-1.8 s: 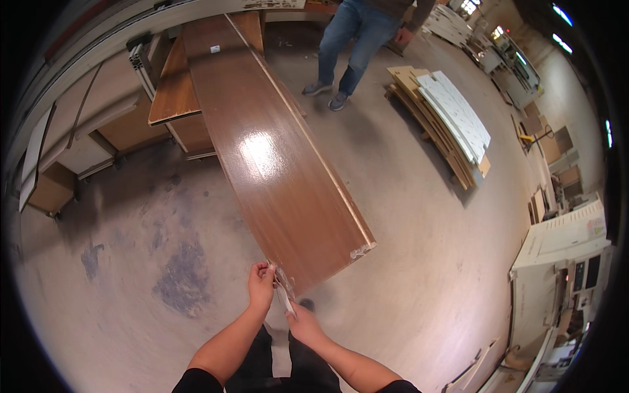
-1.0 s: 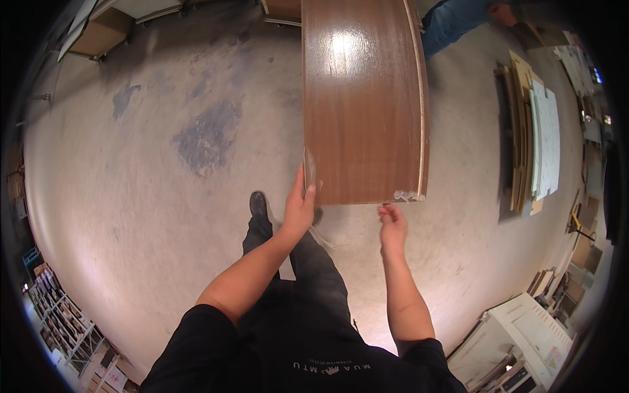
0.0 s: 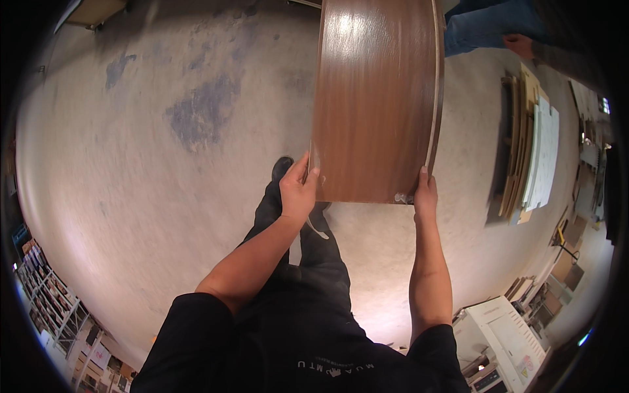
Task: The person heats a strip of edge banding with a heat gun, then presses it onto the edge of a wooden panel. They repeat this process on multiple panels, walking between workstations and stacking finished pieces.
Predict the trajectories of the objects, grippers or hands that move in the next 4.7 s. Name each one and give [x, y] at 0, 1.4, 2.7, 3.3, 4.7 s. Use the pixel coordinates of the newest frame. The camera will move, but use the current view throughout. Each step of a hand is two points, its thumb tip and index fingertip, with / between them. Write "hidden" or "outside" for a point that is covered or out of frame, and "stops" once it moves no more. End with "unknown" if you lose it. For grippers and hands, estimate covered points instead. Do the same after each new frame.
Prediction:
long glossy brown wooden panel: [379, 79] [378, 76] [385, 29] [380, 41] [371, 95]
long pale edge banding strip: [313, 226] [311, 226] hidden hidden [279, 177]
left hand: [316, 170]/[307, 153] [312, 159]/[302, 136] [325, 166]/[310, 148] [322, 163]/[308, 158] [318, 143]/[316, 150]
right hand: [424, 168]/[418, 175] [423, 164]/[417, 174] [420, 160]/[419, 167] [422, 159]/[419, 164] [261, 211]/[266, 208]

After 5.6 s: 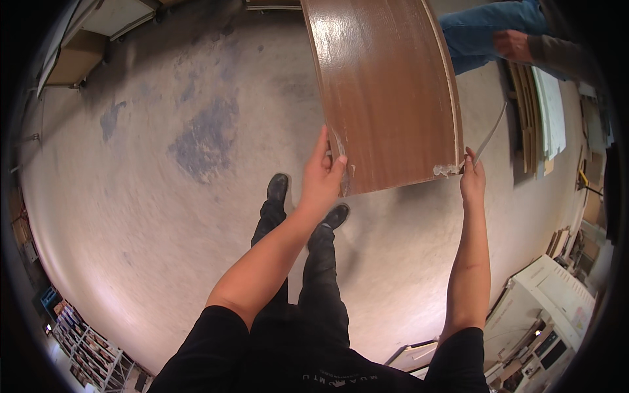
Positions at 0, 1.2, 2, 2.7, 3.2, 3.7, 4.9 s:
long glossy brown wooden panel: [378, 69] [382, 71] [383, 71] [377, 59] [377, 59] [377, 64] [554, 77]
long pale edge banding strip: [484, 145] [475, 138] [475, 141] [463, 131] [463, 133] [466, 136] [547, 210]
left hand: [341, 156]/[320, 125] [329, 144]/[330, 138] [335, 162]/[323, 148] [330, 181]/[319, 164] [322, 202]/[308, 188] [323, 193]/[317, 174] [547, 235]/[547, 219]
right hand: [468, 156]/[465, 151] [463, 146]/[454, 139] [463, 145]/[455, 140] [452, 141]/[448, 132] [453, 142]/[443, 134] [455, 143]/[446, 136] [535, 236]/[558, 216]

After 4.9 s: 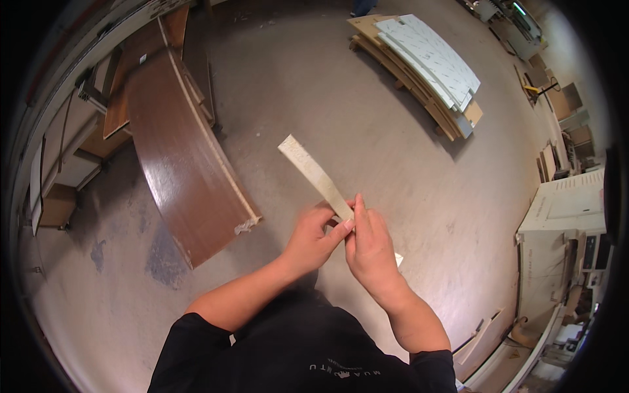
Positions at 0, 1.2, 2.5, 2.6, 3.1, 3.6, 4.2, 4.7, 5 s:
long pale edge banding strip: [336, 199] [273, 105] outside outside outside outside outside outside outside
left hand: [349, 223]/[350, 205] [283, 110]/[278, 112] outside outside outside outside outside outside outside
right hand: [353, 229]/[361, 192] [397, 84]/[395, 86] [370, 1]/[370, 4] [372, 2]/[372, 6] [395, 10]/[395, 14] [419, 9]/[419, 12] [435, 7]/[435, 9] outside outside

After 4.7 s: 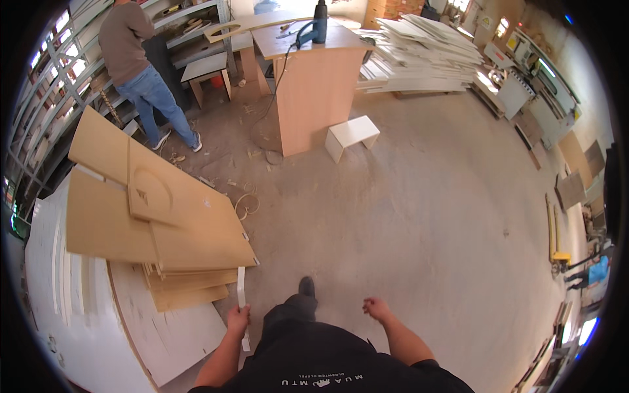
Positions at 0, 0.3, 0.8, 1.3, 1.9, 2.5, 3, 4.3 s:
long pale edge banding strip: [242, 303] [246, 212] [239, 119] [246, 59] [260, 48] [264, 45] [269, 48] [269, 52]
utility knife: hidden [286, 34] [286, 34] [286, 34] [297, 42] [267, 39] [270, 40] hidden
left hand: [249, 305]/[248, 311] [253, 218]/[251, 226] [245, 120]/[245, 124] [243, 61]/[243, 67] [259, 46]/[253, 52] [259, 47]/[259, 45] [263, 50]/[266, 48] [258, 52]/[261, 50]
right hand: [366, 304]/[364, 302] [373, 270]/[372, 269] [309, 103]/[300, 112] [280, 46]/[281, 48] [295, 42]/[304, 43] [268, 45]/[272, 44] [269, 46]/[274, 44] [274, 69]/[276, 71]

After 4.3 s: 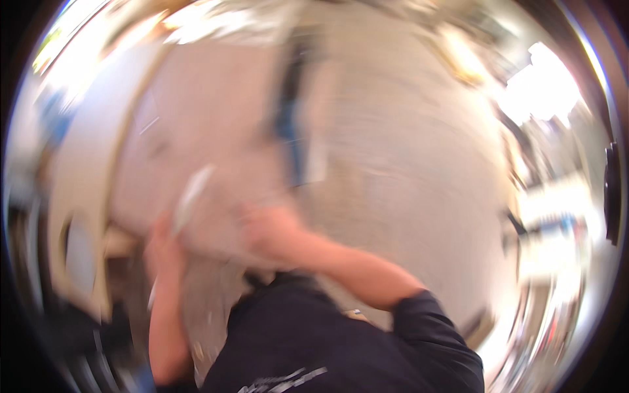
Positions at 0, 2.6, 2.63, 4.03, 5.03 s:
long pale edge banding strip: [182, 211] [363, 258] [365, 257] [431, 282] [436, 313]
short edge banding offcut: hidden hidden hidden [377, 267] [389, 259]
left hand: [174, 234]/[167, 222] [365, 249]/[362, 234] [368, 248]/[365, 234] [415, 283]/[424, 272] [400, 269]/[395, 262]
right hand: [253, 238]/[257, 236] [371, 265]/[358, 267] [370, 265]/[357, 266] [450, 298]/[443, 303] [436, 316]/[428, 317]

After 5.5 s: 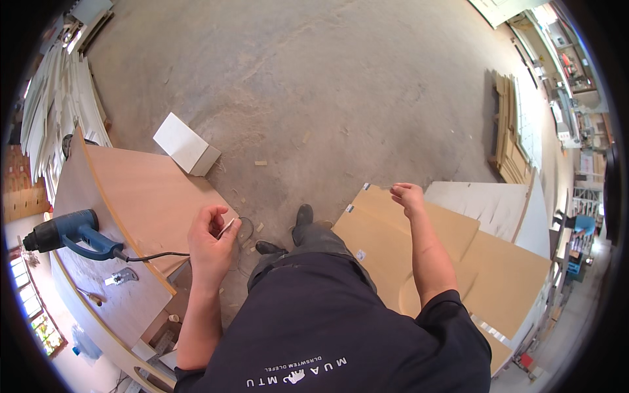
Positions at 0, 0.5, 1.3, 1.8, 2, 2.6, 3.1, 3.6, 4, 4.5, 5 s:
long pale edge banding strip: hidden hidden [209, 136] [171, 145] [158, 136] [130, 150] [132, 162] [123, 146] [58, 164] [47, 218] [49, 224]
left hand: [237, 223]/[226, 212] [244, 200]/[233, 188] [103, 247]/[107, 243] [109, 239]/[116, 232] [108, 243]/[115, 235] [108, 251]/[119, 241] [110, 250]/[120, 242] [108, 248]/[119, 238] [113, 237]/[121, 231] [114, 231]/[118, 226] [115, 234]/[122, 230]
right hand: [396, 185]/[394, 184] [420, 159]/[422, 150] [222, 145]/[217, 152] [182, 145]/[182, 154] [169, 134]/[169, 143] [137, 142]/[142, 155] [137, 160]/[143, 169] [126, 148]/[131, 162] [80, 173]/[60, 161] [59, 201]/[41, 206] [65, 206]/[45, 209]

